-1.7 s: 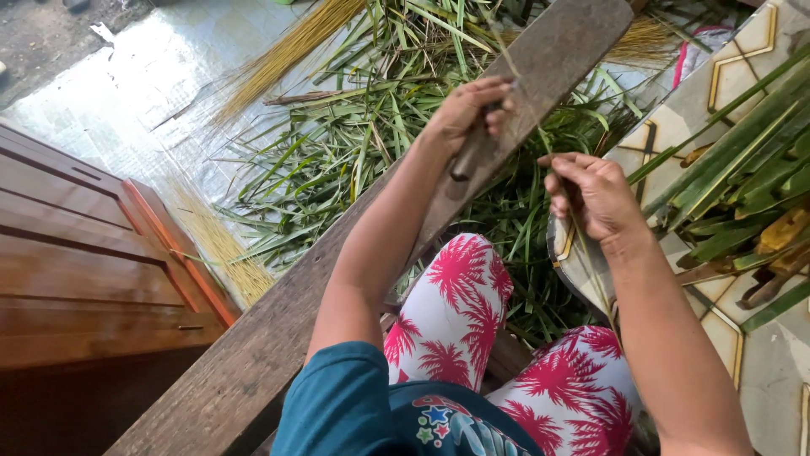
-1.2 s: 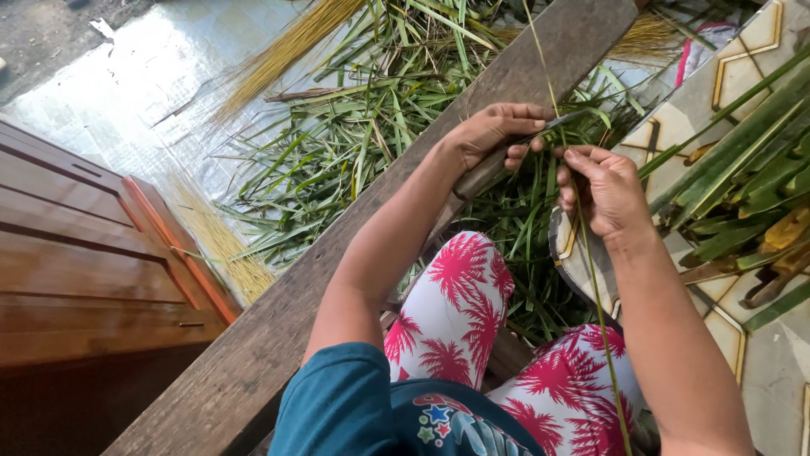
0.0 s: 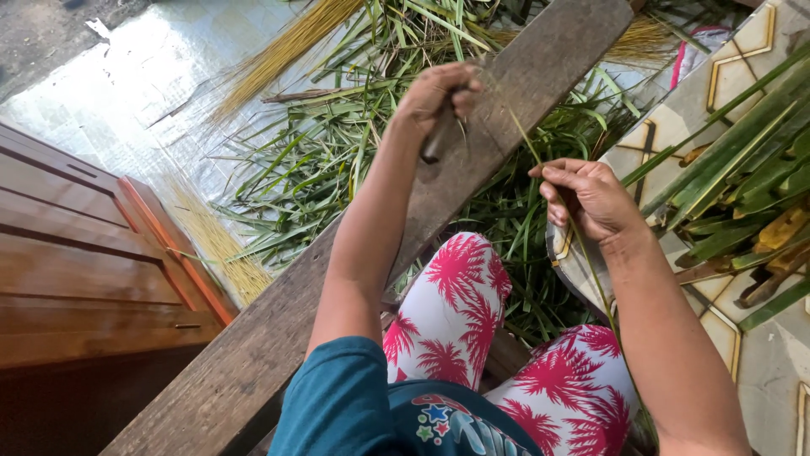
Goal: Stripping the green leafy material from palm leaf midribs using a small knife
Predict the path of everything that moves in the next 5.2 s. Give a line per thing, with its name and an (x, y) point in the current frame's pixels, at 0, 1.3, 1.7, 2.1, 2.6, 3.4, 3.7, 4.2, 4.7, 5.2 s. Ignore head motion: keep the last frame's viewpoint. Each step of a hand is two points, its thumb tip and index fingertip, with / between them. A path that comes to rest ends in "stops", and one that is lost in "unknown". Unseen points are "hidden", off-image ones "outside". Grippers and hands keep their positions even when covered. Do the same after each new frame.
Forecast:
small wooden-handled knife: (445, 117) (482, 133) (462, 122) (438, 113) (499, 148) (464, 127) (495, 143) (469, 127) (430, 99) (346, 85)
thin palm leaf midrib: (552, 185) (559, 160) (550, 162) (548, 161) (571, 179) (567, 176) (569, 174) (561, 170) (545, 177) (583, 179)
left hand: (473, 72)/(485, 65) (513, 101)/(521, 95) (490, 88)/(501, 83) (462, 74)/(463, 63) (533, 120)/(544, 112) (502, 84)/(513, 73) (533, 120)/(546, 113) (501, 93)/(514, 85) (438, 57)/(444, 47) (321, 68)/(318, 58)
right hand: (543, 175)/(531, 177) (556, 159)/(553, 154) (548, 164)/(546, 157) (547, 165)/(540, 164) (562, 153)/(559, 151) (555, 158)/(555, 160) (555, 156)/(558, 155) (550, 161)/(551, 158) (535, 175)/(534, 174) (568, 157)/(566, 160)

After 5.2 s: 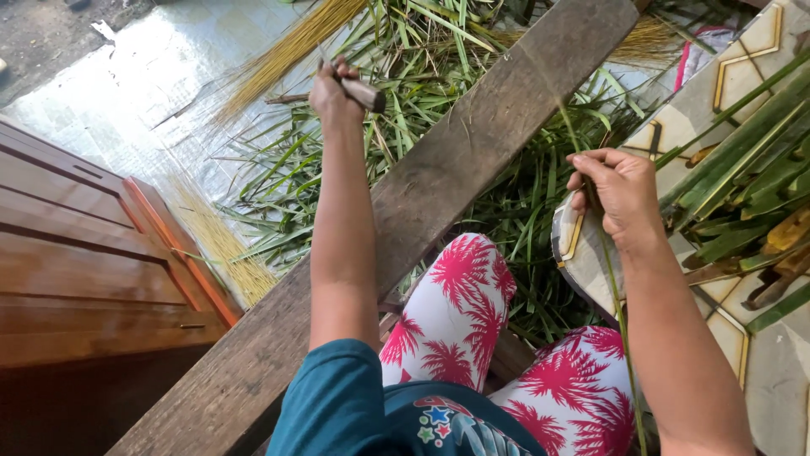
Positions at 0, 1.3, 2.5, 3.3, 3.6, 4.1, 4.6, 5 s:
small wooden-handled knife: (349, 85) (448, 133) (511, 166) (504, 169) (503, 167) (489, 164) (458, 138) (423, 105)
thin palm leaf midrib: (587, 180) (582, 183) (570, 175) (568, 174) (564, 174) (558, 178) (543, 175) (540, 175)
left hand: (324, 68)/(321, 58) (489, 110)/(491, 128) (547, 136)/(560, 128) (542, 148)/(553, 138) (539, 145)/(549, 136) (529, 135)/(538, 128) (492, 102)/(500, 93) (434, 68)/(438, 61)
right hand: (572, 157)/(569, 161) (573, 149)/(567, 143) (563, 152)/(561, 153) (562, 157)/(561, 159) (560, 159)/(559, 162) (554, 160)/(553, 163) (540, 166)/(533, 172) (540, 168)/(534, 172)

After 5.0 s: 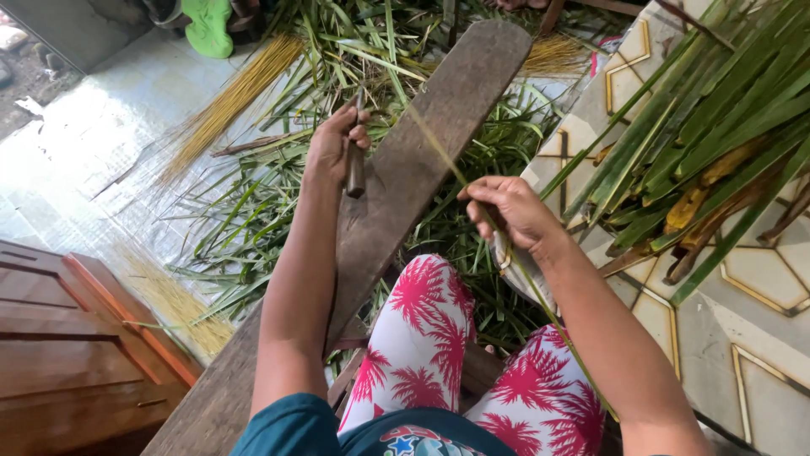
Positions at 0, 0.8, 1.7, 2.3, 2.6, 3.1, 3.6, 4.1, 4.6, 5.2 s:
small wooden-handled knife: (356, 146) (423, 182) (412, 179) (441, 187) (413, 175) (384, 158) (387, 165) (440, 187) (438, 188) (396, 163)
thin palm leaf midrib: (472, 195) (484, 186) (499, 181) (493, 182) (481, 186) (473, 192) (493, 179) (497, 177) (492, 180) (476, 187)
left hand: (360, 111)/(362, 104) (451, 151)/(457, 143) (437, 141)/(444, 132) (465, 156)/(468, 152) (439, 140)/(444, 137) (400, 124)/(407, 120) (409, 124)/(418, 120) (466, 159)/(473, 150) (466, 162)/(472, 155) (413, 129)/(424, 120)
right hand: (470, 189)/(466, 193) (481, 178)/(479, 183) (491, 172)/(488, 173) (487, 178)/(483, 176) (476, 183)/(467, 186) (466, 190)/(463, 199) (488, 172)/(482, 181) (493, 171)/(488, 169) (488, 173)/(482, 176) (472, 184)/(469, 195)

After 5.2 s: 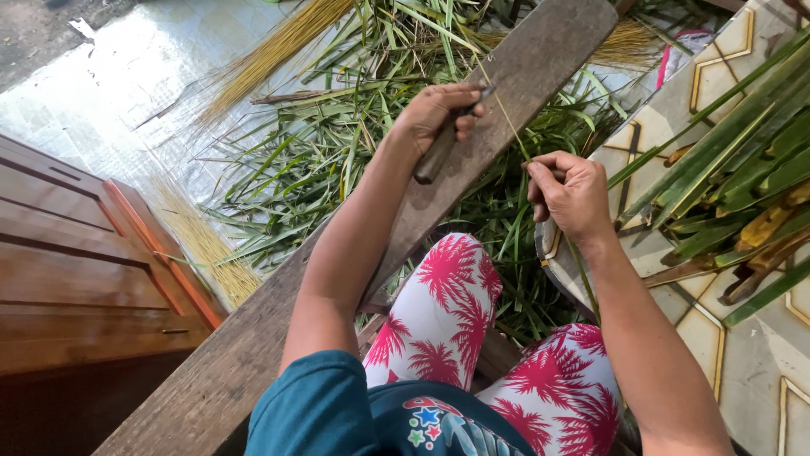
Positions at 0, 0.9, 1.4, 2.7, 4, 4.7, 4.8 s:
small wooden-handled knife: (448, 132) (481, 162) (456, 140) (499, 173) (479, 156) (478, 144) (478, 142)
thin palm leaf midrib: (533, 168) (545, 162) (530, 159) (557, 156) (537, 155) stops
left hand: (474, 97)/(485, 90) (519, 138)/(525, 133) (490, 110)/(502, 102) (529, 149)/(541, 138) (507, 123)/(519, 110) (496, 109)/(506, 97) (496, 109)/(504, 96)
right hand: (529, 164)/(524, 175) (538, 157)/(536, 156) (528, 164)/(529, 164) (553, 148)/(550, 152) (538, 152)/(532, 154) stops

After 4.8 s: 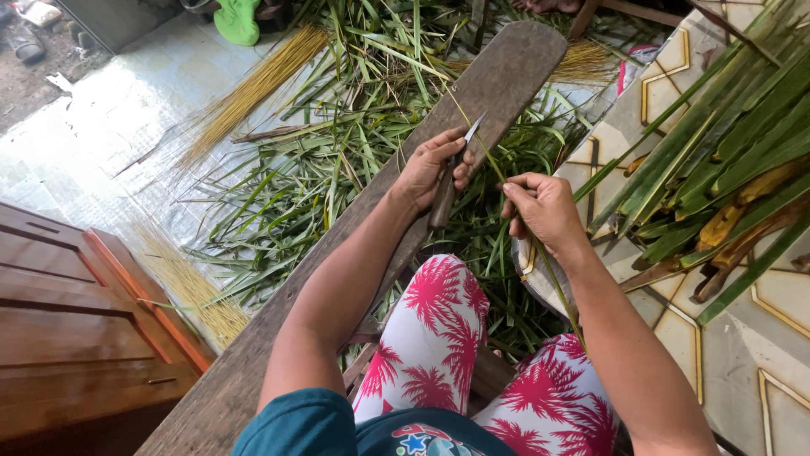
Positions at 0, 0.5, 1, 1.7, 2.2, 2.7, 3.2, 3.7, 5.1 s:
small wooden-handled knife: (451, 174) (471, 202) (472, 202) (472, 201) (470, 202) (471, 202) (466, 196) (464, 194) (418, 152)
thin palm leaf midrib: (505, 185) (518, 182) (520, 182) (522, 180) (519, 184) (518, 183) (514, 182) (513, 182) (506, 192)
left hand: (464, 142)/(471, 130) (495, 172)/(507, 161) (498, 173)/(510, 162) (497, 175)/(510, 164) (497, 177)/(508, 166) (499, 176)/(509, 167) (495, 170)/(504, 165) (493, 169)/(502, 162) (415, 118)/(421, 110)
right hand: (505, 185)/(501, 186) (517, 176)/(514, 180) (519, 174)/(515, 177) (523, 172)/(520, 176) (517, 177)/(511, 178) (517, 179)/(512, 179) (514, 177)/(510, 178) (513, 176)/(508, 179) (503, 188)/(498, 190)

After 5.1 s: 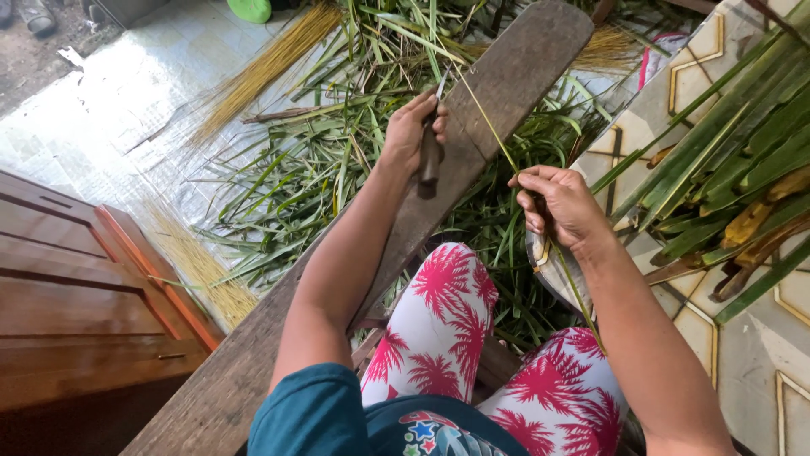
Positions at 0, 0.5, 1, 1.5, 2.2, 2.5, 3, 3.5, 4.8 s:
small wooden-handled knife: (432, 137) (464, 160) (484, 185) (477, 178) (438, 159) (479, 184) (463, 170) (446, 161) (439, 147)
thin palm leaf midrib: (523, 181) (547, 171) (537, 171) (530, 173) (527, 175) (533, 170) (525, 173) (536, 169) (523, 173)
left hand: (431, 101)/(437, 92) (476, 126)/(480, 121) (512, 162)/(524, 152) (507, 156)/(516, 148) (459, 116)/(466, 115) (509, 161)/(521, 151) (492, 141)/(501, 131) (473, 120)/(480, 112) (444, 106)/(450, 98)
right hand: (519, 177)/(514, 179) (543, 159)/(536, 161) (533, 170)/(534, 165) (527, 174)/(525, 170) (528, 177)/(522, 177) (532, 168)/(528, 171) (524, 172)/(520, 176) (530, 168)/(530, 169) (520, 174)/(517, 174)

